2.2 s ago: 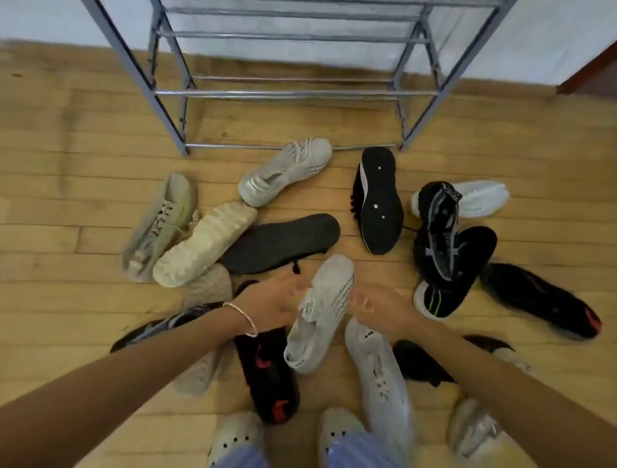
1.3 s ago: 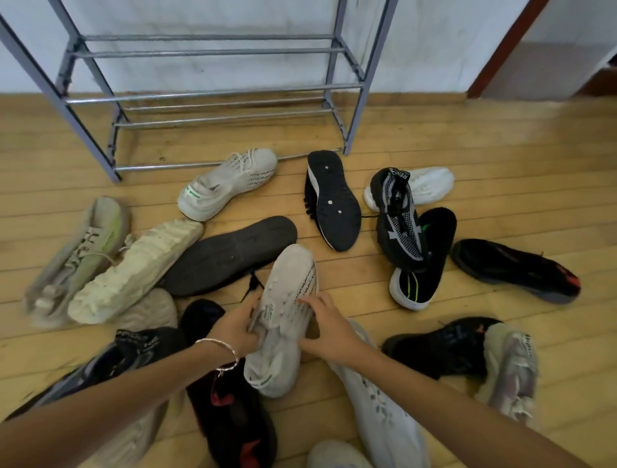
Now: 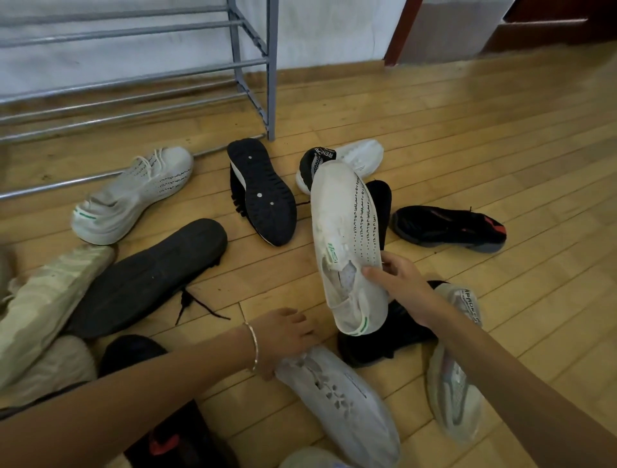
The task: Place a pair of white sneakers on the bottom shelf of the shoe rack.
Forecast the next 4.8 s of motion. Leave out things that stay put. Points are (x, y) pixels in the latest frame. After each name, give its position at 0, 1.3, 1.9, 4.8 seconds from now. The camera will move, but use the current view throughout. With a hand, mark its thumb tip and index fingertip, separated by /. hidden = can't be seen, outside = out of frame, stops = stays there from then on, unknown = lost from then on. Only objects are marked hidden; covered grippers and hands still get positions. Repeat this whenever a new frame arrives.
white knit sneaker with green heel stripe: (348, 247) (332, 259) (293, 298) outside
white knit sneaker with loose laces: (132, 194) (132, 194) (132, 194) outside
pale gray sneaker with black heel label: (339, 405) (276, 328) (266, 347) (273, 283)
left hand: (268, 378)/(307, 343) (267, 406)/(256, 336) (245, 386)/(246, 336) (40, 291)/outside
right hand: (363, 267)/(355, 256) (345, 276)/(338, 264) (301, 304)/(304, 291) (4, 338)/(101, 114)

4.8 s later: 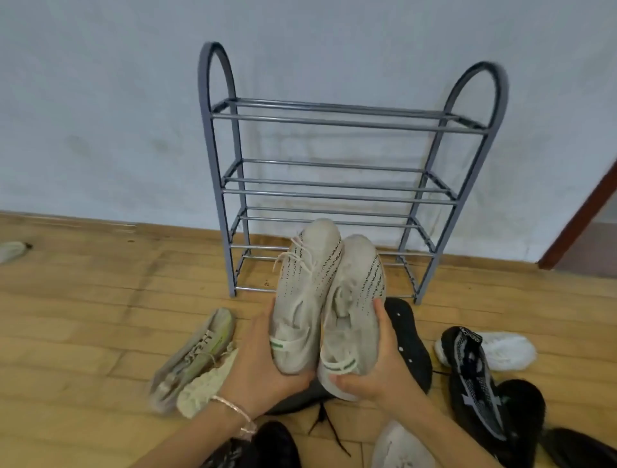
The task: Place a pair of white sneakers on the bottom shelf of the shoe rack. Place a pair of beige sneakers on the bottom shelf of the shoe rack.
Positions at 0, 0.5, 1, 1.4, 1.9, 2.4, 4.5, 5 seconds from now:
white knit sneaker with green heel stripe: (353, 314) (298, 333) (313, 304) (294, 263) (288, 262) (293, 266) stops
white knit sneaker with loose laces: (304, 294) (239, 324) (281, 297) (272, 255) (264, 256) (265, 264) stops
beige mesh sneaker with lettered tongue: (205, 388) (205, 388) (205, 388) (205, 388) (205, 388) (205, 388) hidden (367, 385)
left hand: (319, 371)/(291, 296) (265, 391)/(241, 325) (294, 339)/(276, 299) (276, 282)/(265, 252) (267, 286)/(250, 266) (274, 310)/(268, 279) unknown
right hand: (322, 390)/(369, 293) (275, 393)/(323, 302) (293, 335)/(328, 289) (279, 280)/(301, 256) (273, 285)/(295, 263) (296, 308)/(302, 292) (367, 387)/(360, 382) (380, 389)/(380, 368)

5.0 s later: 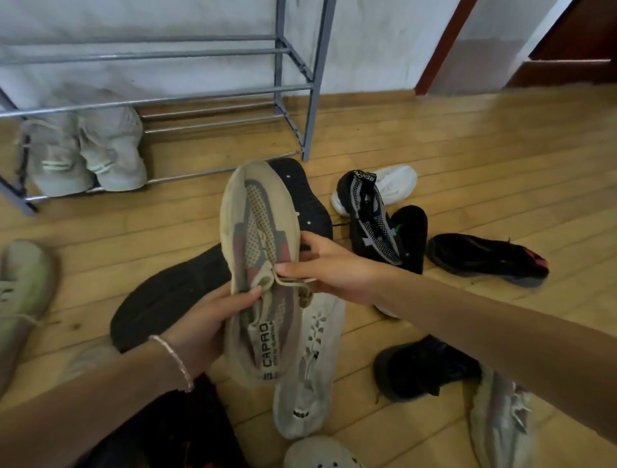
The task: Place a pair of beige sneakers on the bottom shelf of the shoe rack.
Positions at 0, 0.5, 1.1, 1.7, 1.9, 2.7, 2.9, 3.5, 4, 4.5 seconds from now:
beige mesh sneaker with lettered tongue: (260, 270) (291, 268) (389, 238) outside outside outside outside outside (558, 357) (552, 342)
beige mesh sneaker with lettered tongue: (501, 422) (501, 422) (501, 422) (501, 422) (501, 422) (503, 409) (505, 408) (526, 308) (468, 312) (496, 298)
left hand: (267, 295)/(281, 279) (280, 314)/(287, 292) (362, 262)/(373, 255) (547, 356)/(555, 352) (493, 387)/(536, 378) (498, 385)/(534, 395) (500, 387)/(536, 390) (515, 336)/(489, 283) (507, 322)/(431, 293) (458, 327)/(449, 264)
right hand: (274, 272)/(273, 245) (298, 272)/(296, 247) (380, 242)/(369, 244) outside/(583, 313) outside/(597, 344) outside/(593, 421) outside/(592, 418) outside/(587, 374) (537, 357)/(525, 349) (548, 344)/(548, 313)

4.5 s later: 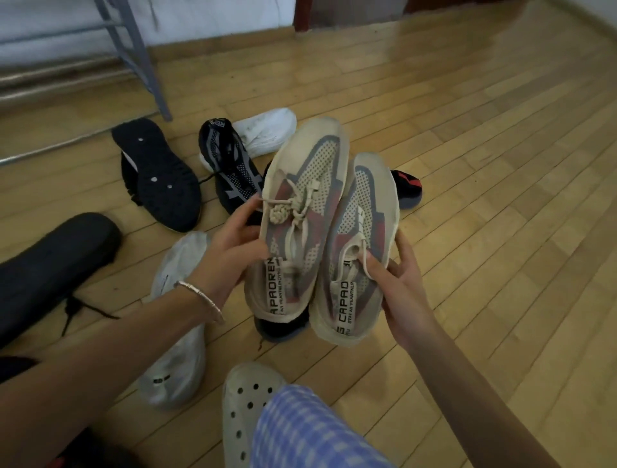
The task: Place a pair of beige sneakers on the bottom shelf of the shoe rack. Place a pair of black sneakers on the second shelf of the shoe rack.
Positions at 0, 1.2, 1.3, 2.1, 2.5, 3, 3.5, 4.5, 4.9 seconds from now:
beige mesh sneaker with lettered tongue: (356, 248) (149, 156) (150, 146) (68, 89) (86, 97) stops
beige mesh sneaker with lettered tongue: (297, 218) (105, 169) (117, 164) (23, 101) (37, 108) stops
black sneaker with green stripes and white sole: (157, 174) (157, 174) (157, 174) (157, 174) (157, 174) (157, 174) (157, 174) (149, 169) (129, 115)
left hand: (274, 255)/(269, 196) (70, 174)/(68, 137) (84, 168)/(83, 135) outside (14, 109)/outside (81, 158)/(15, 94) (65, 182)/(26, 113) (156, 166)/(143, 164) (132, 152)/(121, 133)
right hand: (359, 252)/(383, 225) (157, 202)/(156, 111) (158, 190)/(160, 104) (76, 108)/(69, 56) (98, 113)/(107, 78) (93, 100)/(113, 81) (119, 153)/(144, 113) (98, 135)/(148, 97) (72, 115)/(143, 136)

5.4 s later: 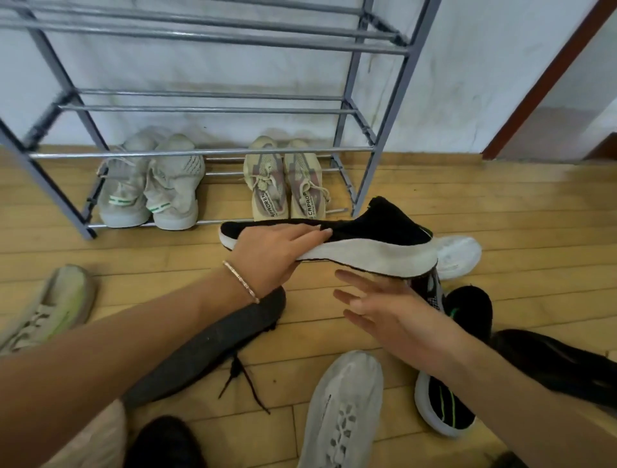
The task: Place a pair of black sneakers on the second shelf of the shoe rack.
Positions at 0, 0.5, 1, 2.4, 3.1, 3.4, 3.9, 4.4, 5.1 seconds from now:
black sneaker with green stripes and white sole: (333, 241) (324, 272) (331, 305) (388, 322) (459, 390) (530, 384) (604, 425) (583, 404) (567, 398)
black sneaker with green stripes and white sole: (455, 362) (455, 362) (455, 362) (455, 362) (455, 362) (455, 362) (455, 362) (489, 373) (481, 368)
black sneaker with gray mesh pattern: (427, 290) (427, 290) (427, 290) (427, 290) (427, 290) (427, 290) (427, 290) (427, 305) (417, 300)
left hand: (301, 256)/(330, 234) (292, 260)/(321, 246) (304, 279)/(331, 249) (377, 356)/(347, 236) (452, 430)/(439, 293) (507, 407)/(507, 297) (580, 375)/(534, 337) (463, 402)/(446, 333) (460, 413)/(459, 321)
right hand: (346, 302)/(342, 257) (376, 260)/(351, 263) (333, 286)/(323, 270) (404, 320)/(423, 279) (487, 416)/(498, 362) (567, 417)/outside outside (598, 446)/outside (580, 436)/(601, 375)

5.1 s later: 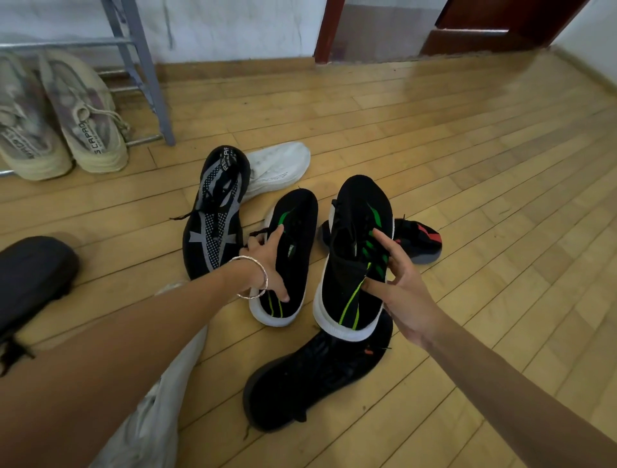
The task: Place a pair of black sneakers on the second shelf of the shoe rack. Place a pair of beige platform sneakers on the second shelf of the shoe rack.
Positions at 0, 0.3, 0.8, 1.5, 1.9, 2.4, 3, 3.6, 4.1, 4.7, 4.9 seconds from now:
black sneaker with green stripes and white sole: (354, 258) (348, 263) (220, 156) hidden hidden hidden outside outside hidden hidden hidden
black sneaker with green stripes and white sole: (285, 257) (287, 257) hidden hidden hidden hidden hidden outside hidden hidden hidden
left hand: (287, 302)/(282, 223) (294, 294)/(289, 218) (149, 254)/(125, 93) unknown
right hand: (352, 283)/(369, 229) (346, 288)/(363, 233) (285, 246)/(308, 148) unknown

